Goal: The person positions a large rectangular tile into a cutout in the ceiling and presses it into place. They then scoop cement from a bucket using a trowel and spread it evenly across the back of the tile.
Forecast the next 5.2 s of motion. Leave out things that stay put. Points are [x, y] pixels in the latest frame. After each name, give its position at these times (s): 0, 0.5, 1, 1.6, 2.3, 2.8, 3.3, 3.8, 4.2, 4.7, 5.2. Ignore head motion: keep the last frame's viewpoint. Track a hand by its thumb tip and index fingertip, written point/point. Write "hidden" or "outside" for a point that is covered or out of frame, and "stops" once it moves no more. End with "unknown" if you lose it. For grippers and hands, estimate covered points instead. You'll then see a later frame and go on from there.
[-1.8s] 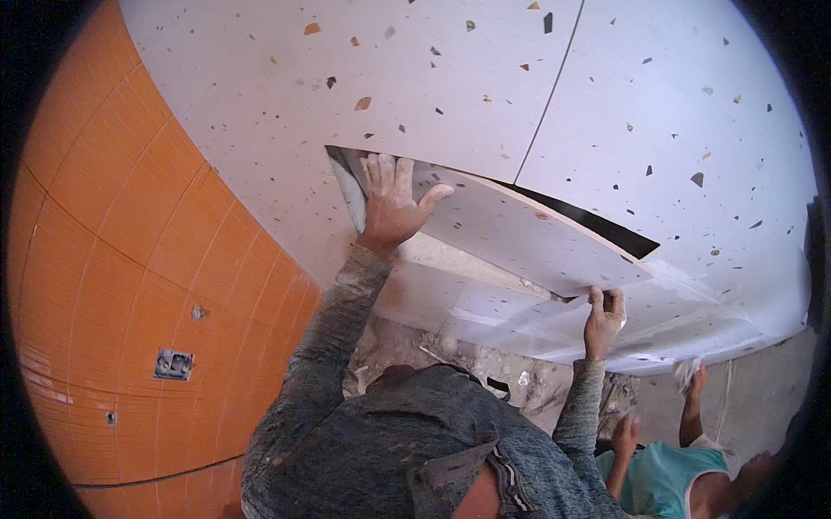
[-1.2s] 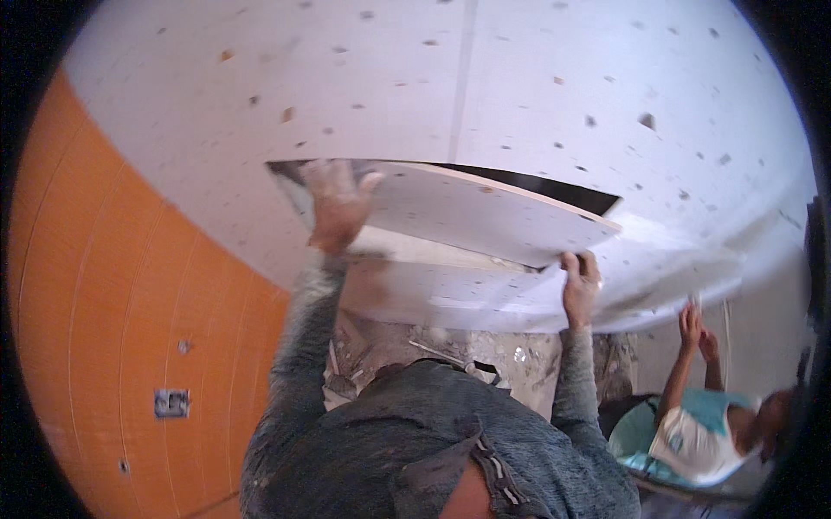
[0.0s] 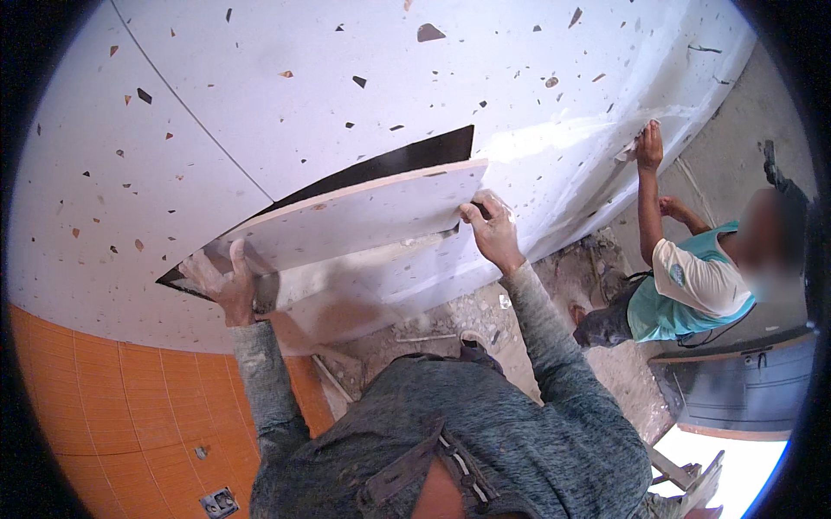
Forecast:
white speckled rectangular tile: [340, 227] [320, 236] [325, 226] [325, 227] [336, 216] [328, 223] stops
left hand: [242, 237]/[202, 234] [253, 237]/[214, 234] [254, 226]/[216, 222] [252, 258]/[232, 261] [257, 262]/[267, 250] [232, 256]/[228, 266] [228, 254]/[235, 256] [221, 252]/[239, 250] [258, 221]/[214, 220] [242, 222]/[228, 226] [227, 227]/[217, 226]
right hand: [468, 206]/[471, 212] [480, 210]/[479, 215] [476, 200]/[479, 205] [472, 198]/[475, 194] [479, 189]/[479, 197] [483, 187]/[480, 191] [475, 192]/[479, 185] [471, 192]/[469, 183] [471, 191]/[464, 181] [465, 189]/[472, 182] [464, 192]/[467, 190]

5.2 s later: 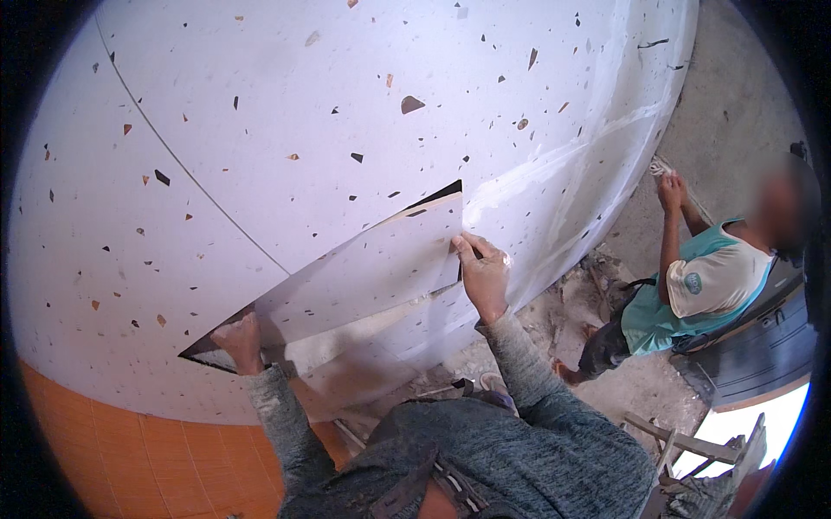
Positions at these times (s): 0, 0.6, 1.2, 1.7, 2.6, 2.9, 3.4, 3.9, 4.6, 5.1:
white speckled rectangular tile: [338, 285] [343, 279] [335, 277] [335, 274] [321, 288] [323, 279] [325, 283] [326, 284] stops
left hand: [240, 299]/[229, 299] [239, 292]/[229, 290] [233, 292]/[219, 289] [231, 291]/[215, 286] [223, 303]/[208, 297] [234, 301]/[220, 292] [244, 302]/[232, 289] [239, 306]/[230, 294] [241, 296]/[226, 287] [318, 313]/[327, 305]
right hand: [458, 240]/[460, 237] [456, 234]/[459, 235] [441, 276]/[441, 274] [424, 263]/[421, 270] [411, 249]/[411, 251] [416, 253]/[413, 253] [426, 252]/[423, 253] [423, 256]/[418, 254] [422, 256]/[416, 258] [419, 243]/[414, 251]

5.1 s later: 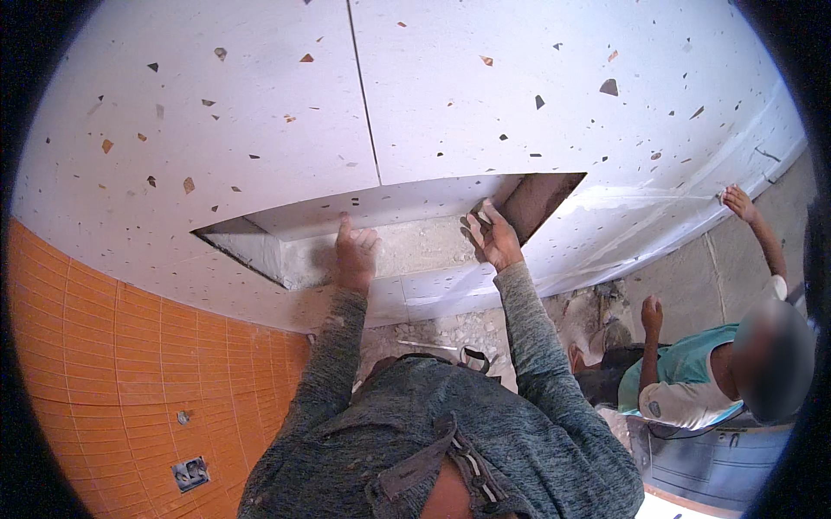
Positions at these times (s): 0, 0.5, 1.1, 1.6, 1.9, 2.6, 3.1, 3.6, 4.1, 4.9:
white speckled rectangular tile: [384, 201] [395, 195] [393, 190] [391, 189] [396, 190] [392, 189] [395, 190] [388, 191] [402, 189] [404, 186]
left hand: [357, 227]/[367, 222] [342, 209]/[359, 207] [339, 204]/[359, 199] [337, 201]/[358, 202] [337, 201]/[359, 199] [334, 200]/[353, 198] [339, 203]/[350, 196] [314, 198]/[313, 198] [325, 172]/[305, 173] [341, 183]/[284, 195]
right hand: [487, 203]/[478, 208] [497, 197]/[484, 204] [497, 198]/[489, 205] [495, 200]/[482, 201] [500, 198]/[488, 205] [479, 217]/[472, 217] [479, 213]/[472, 213] [478, 205]/[472, 208] [490, 195]/[487, 201] [483, 195]/[491, 197]

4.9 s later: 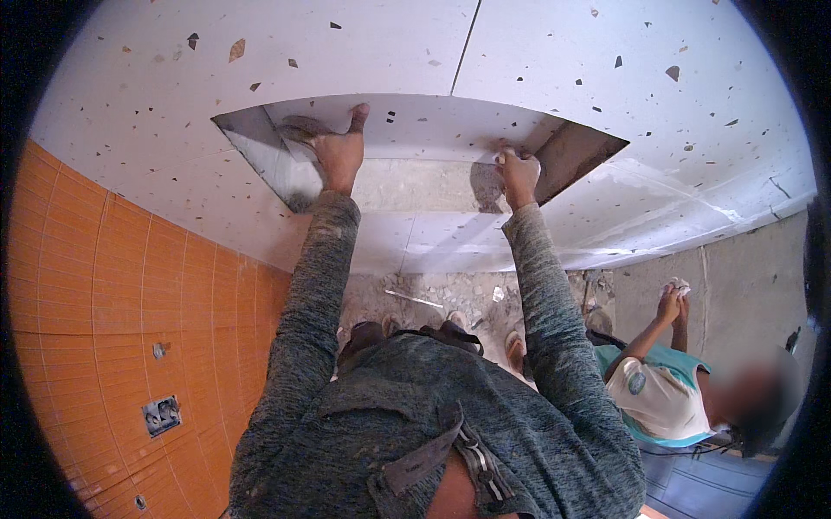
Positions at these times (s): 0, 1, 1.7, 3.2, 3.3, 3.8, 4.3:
white speckled rectangular tile: [428, 125] [420, 121] [423, 129] [418, 135] [415, 133] [416, 117] [438, 96]
left hand: [365, 109]/[301, 115] [338, 119]/[354, 120] [332, 139]/[345, 145] [330, 129]/[349, 128] [328, 130]/[347, 127] [348, 129]/[342, 124] [374, 156]/[344, 116]
right hand: [504, 149]/[510, 153] [503, 154]/[508, 156] [495, 158]/[487, 156] [492, 169]/[487, 168] [489, 169]/[484, 168] [488, 163]/[481, 162] [494, 166]/[490, 163]

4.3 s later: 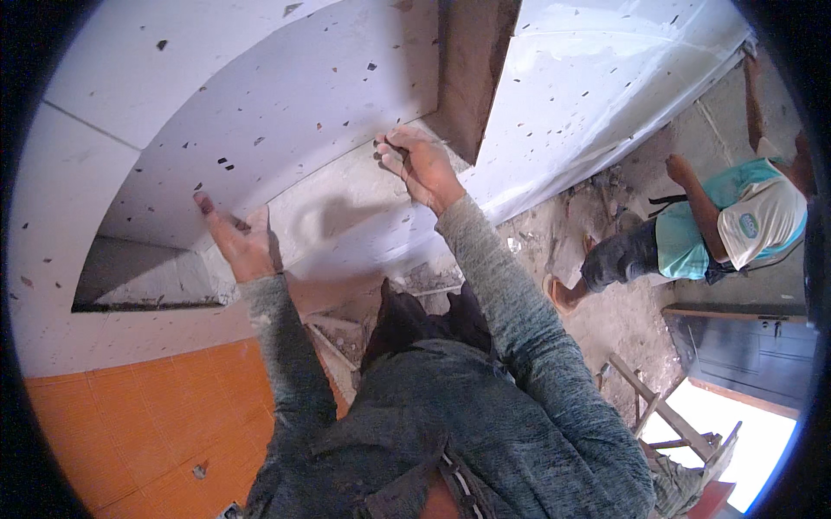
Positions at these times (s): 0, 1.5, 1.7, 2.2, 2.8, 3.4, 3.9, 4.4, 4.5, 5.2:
white speckled rectangular tile: [279, 104] [271, 94] [264, 95] [255, 95] [254, 104] [255, 111] [257, 112] [286, 169] [288, 168] [266, 156]
left hand: [263, 209]/[205, 194] [205, 205]/[221, 202] [208, 214]/[223, 206] [218, 223]/[225, 216] [224, 219]/[232, 214] [213, 215]/[230, 212] [213, 211]/[231, 205] [224, 207]/[241, 207] [210, 208]/[227, 206] [162, 191]/[160, 184]
right hand: [396, 134]/[390, 133] [403, 147]/[392, 135] [405, 148]/[395, 132] [404, 148]/[393, 133] [405, 145]/[398, 131] [407, 117]/[392, 128] [400, 114]/[392, 123] [393, 109]/[386, 125] [394, 111]/[385, 125] [408, 77]/[403, 80]

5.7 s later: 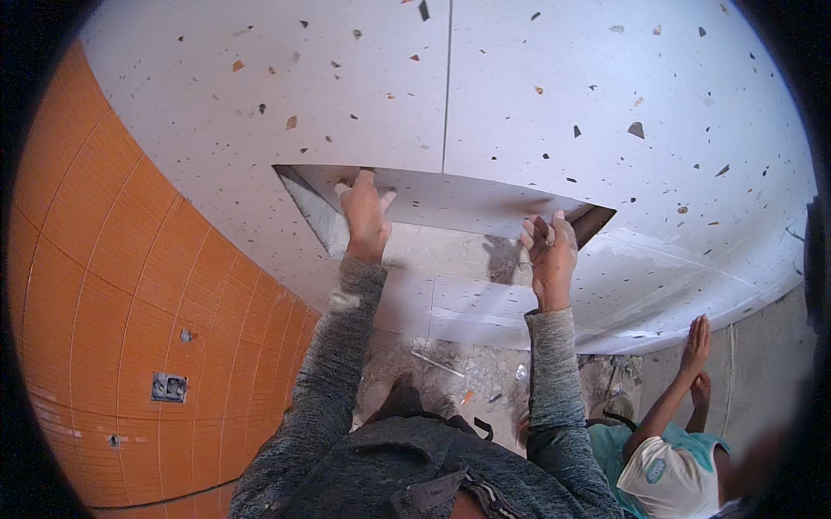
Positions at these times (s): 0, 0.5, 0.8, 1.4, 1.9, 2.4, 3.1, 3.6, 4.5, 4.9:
left hand: [369, 162]/[351, 169] [365, 176]/[351, 166] [362, 166]/[312, 160] [346, 170]/[337, 155] [349, 176]/[340, 158] [352, 179]/[339, 160] [353, 177]/[339, 162] [373, 181]/[357, 172] [374, 188]/[358, 174] [370, 189]/[355, 176]
right hand: [559, 215]/[550, 217] [541, 210]/[570, 196] [549, 207]/[565, 195] [551, 205]/[566, 187] [553, 212]/[569, 198] [558, 211]/[572, 200] [555, 210]/[572, 199] [495, 234]/[487, 232] stops

